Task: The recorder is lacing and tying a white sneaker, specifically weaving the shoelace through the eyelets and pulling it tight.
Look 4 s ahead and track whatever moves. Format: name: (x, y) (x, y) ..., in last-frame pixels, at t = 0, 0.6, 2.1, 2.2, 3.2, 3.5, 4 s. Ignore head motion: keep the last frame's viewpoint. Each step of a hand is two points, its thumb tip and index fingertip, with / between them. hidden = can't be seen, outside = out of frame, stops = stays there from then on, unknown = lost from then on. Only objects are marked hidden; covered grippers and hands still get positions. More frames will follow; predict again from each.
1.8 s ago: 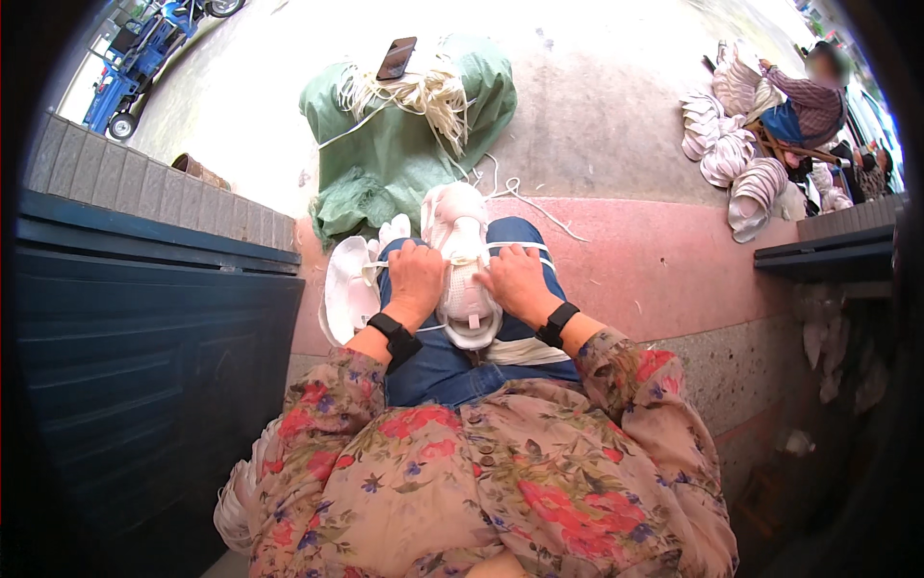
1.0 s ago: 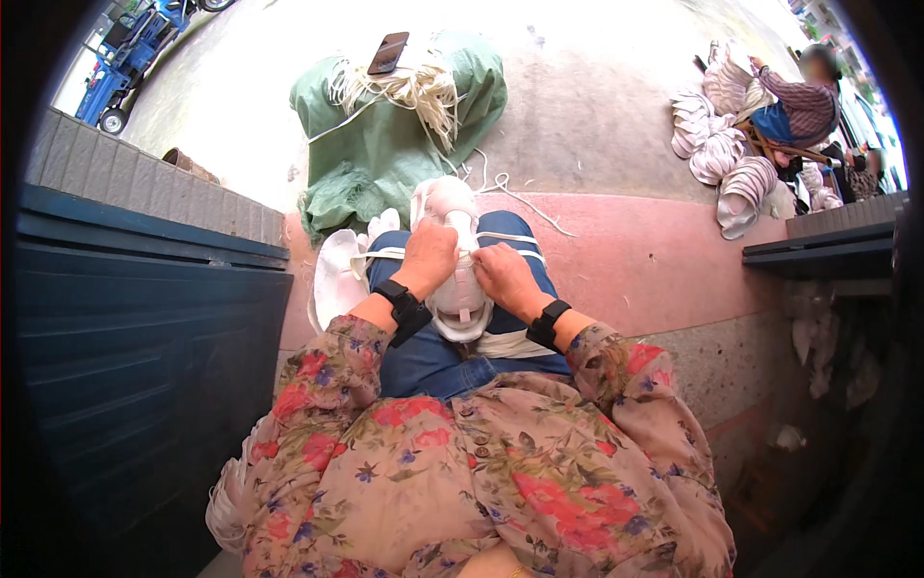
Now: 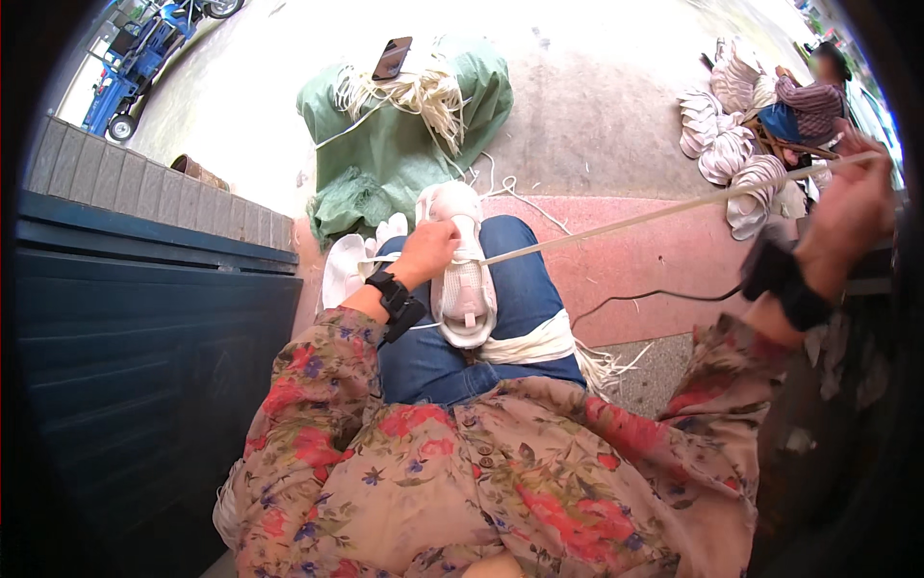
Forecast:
white shoelace: (488, 260) (458, 258) (467, 257) (464, 256) (463, 267) stops
left hand: (457, 242)/(454, 239) (433, 256)/(435, 239) (384, 236)/(391, 237) (342, 217)/(347, 215) (433, 286)/(438, 285) (427, 282)/(428, 283) (432, 277)/(428, 279)

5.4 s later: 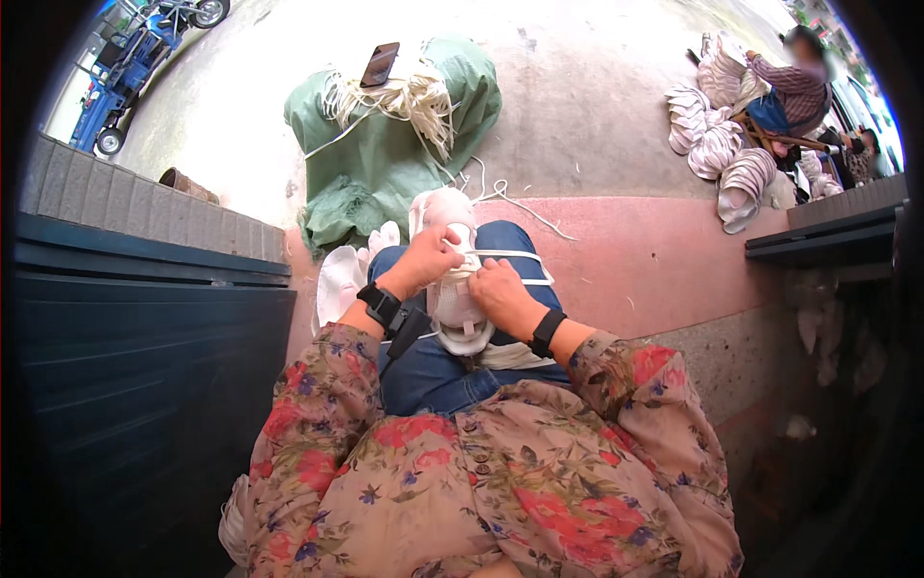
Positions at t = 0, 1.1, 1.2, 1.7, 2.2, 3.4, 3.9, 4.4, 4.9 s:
white shoelace: (471, 259) (460, 276) (455, 276) (455, 265) (485, 280) (453, 280) (469, 278) (462, 277) (462, 275)
left hand: (461, 259)/(459, 247) (424, 276)/(431, 255) (427, 277)/(433, 253) (431, 268)/(429, 251) (439, 263)/(440, 254) (342, 251)/(349, 255) (450, 297)/(447, 295) (444, 295)/(442, 294) (463, 288)/(462, 293)
right hand: (481, 291)/(480, 289) (496, 249)/(492, 256) (466, 288)/(460, 292) (451, 289)/(448, 289) (788, 253)/(792, 250) (491, 300)/(499, 301) (503, 299)/(508, 302) (476, 290)/(469, 274) (473, 285)/(471, 267)

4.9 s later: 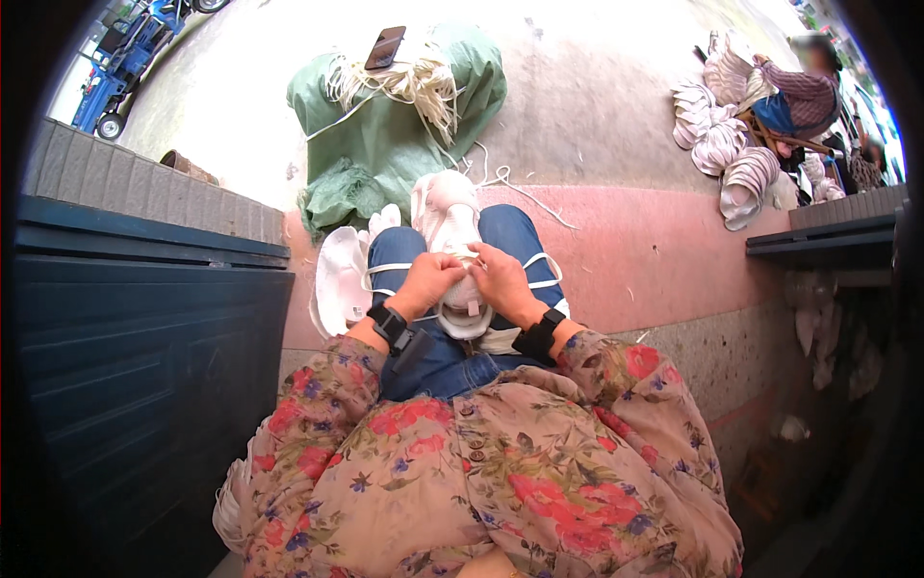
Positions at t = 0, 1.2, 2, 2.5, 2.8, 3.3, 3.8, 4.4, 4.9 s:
white shoelace: (463, 257) (440, 246) (454, 260) (451, 261) (428, 269) (456, 269) stops
left hand: (465, 271)/(463, 276) (269, 123)/(278, 120) (441, 287)/(438, 282) (436, 268)/(432, 266) (226, 274)/(230, 276) (200, 251)/(207, 258) (430, 286)/(433, 288) (425, 278)/(422, 279) (421, 280)/(416, 278)
right hand: (475, 268)/(473, 249) (493, 268)/(492, 264) (467, 264)/(465, 254) (459, 271)/(460, 269) (466, 240)/(468, 237) (713, 223)/(712, 212) (499, 279)/(500, 282) (483, 283)/(484, 284) (489, 278)/(487, 280)

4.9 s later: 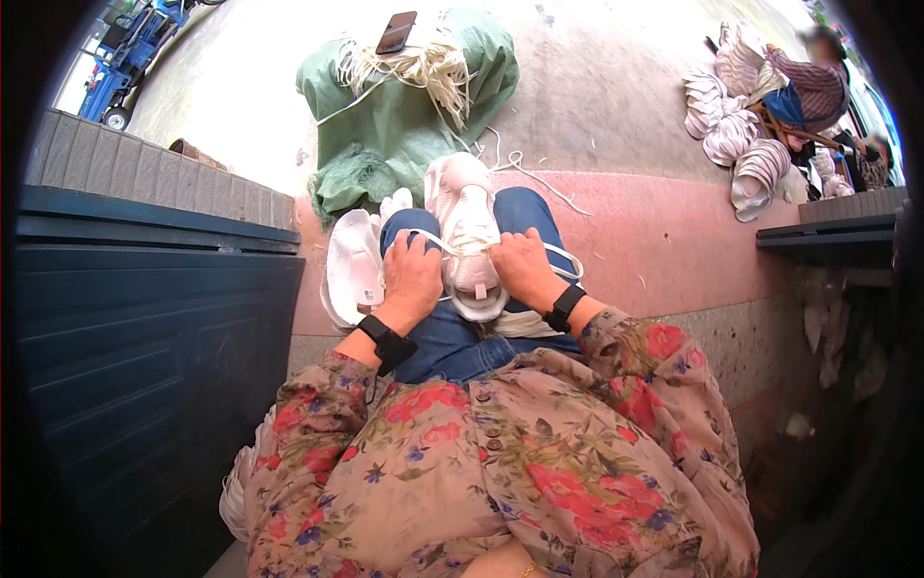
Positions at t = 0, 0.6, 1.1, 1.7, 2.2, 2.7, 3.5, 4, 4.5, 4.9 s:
white shoelace: (468, 249) (472, 249) (475, 246) (483, 242) (502, 243) (493, 233) (509, 247) (468, 254) (464, 247) (457, 245)
left hand: (435, 261)/(430, 259) (440, 262)/(438, 259) (458, 264)/(447, 261) (468, 233)/(467, 224) (505, 229)/(511, 198) (500, 217)/(498, 189) (439, 238)/(445, 211) (431, 261)/(427, 260) (446, 266)/(441, 265) (435, 256)/(432, 252)
right hand: (503, 260)/(501, 263) (506, 256)/(509, 256) (497, 263)/(512, 263) (518, 265)/(519, 260) (510, 267)/(509, 261) (506, 263)/(509, 260) (773, 136)/(756, 120) (468, 281)/(464, 291) (468, 266)/(464, 270) (467, 269)/(470, 265)

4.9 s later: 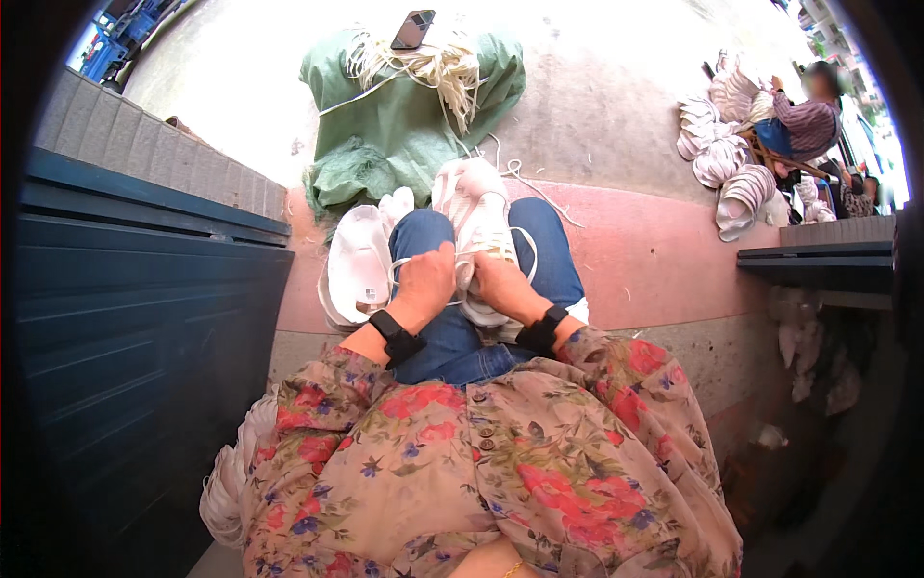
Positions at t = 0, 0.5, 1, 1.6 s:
white sneaker: (478, 237) (483, 245) (502, 252) (489, 246)
white shoelace: (471, 250) (521, 256) (514, 251) (489, 259)
left hand: (449, 259)/(446, 255) (468, 257)/(460, 250) (386, 173)/(401, 178) (454, 280)/(449, 281)
right hand: (478, 274)/(481, 270) (739, 214)/(728, 211) (682, 138)/(669, 141) (530, 284)/(522, 276)

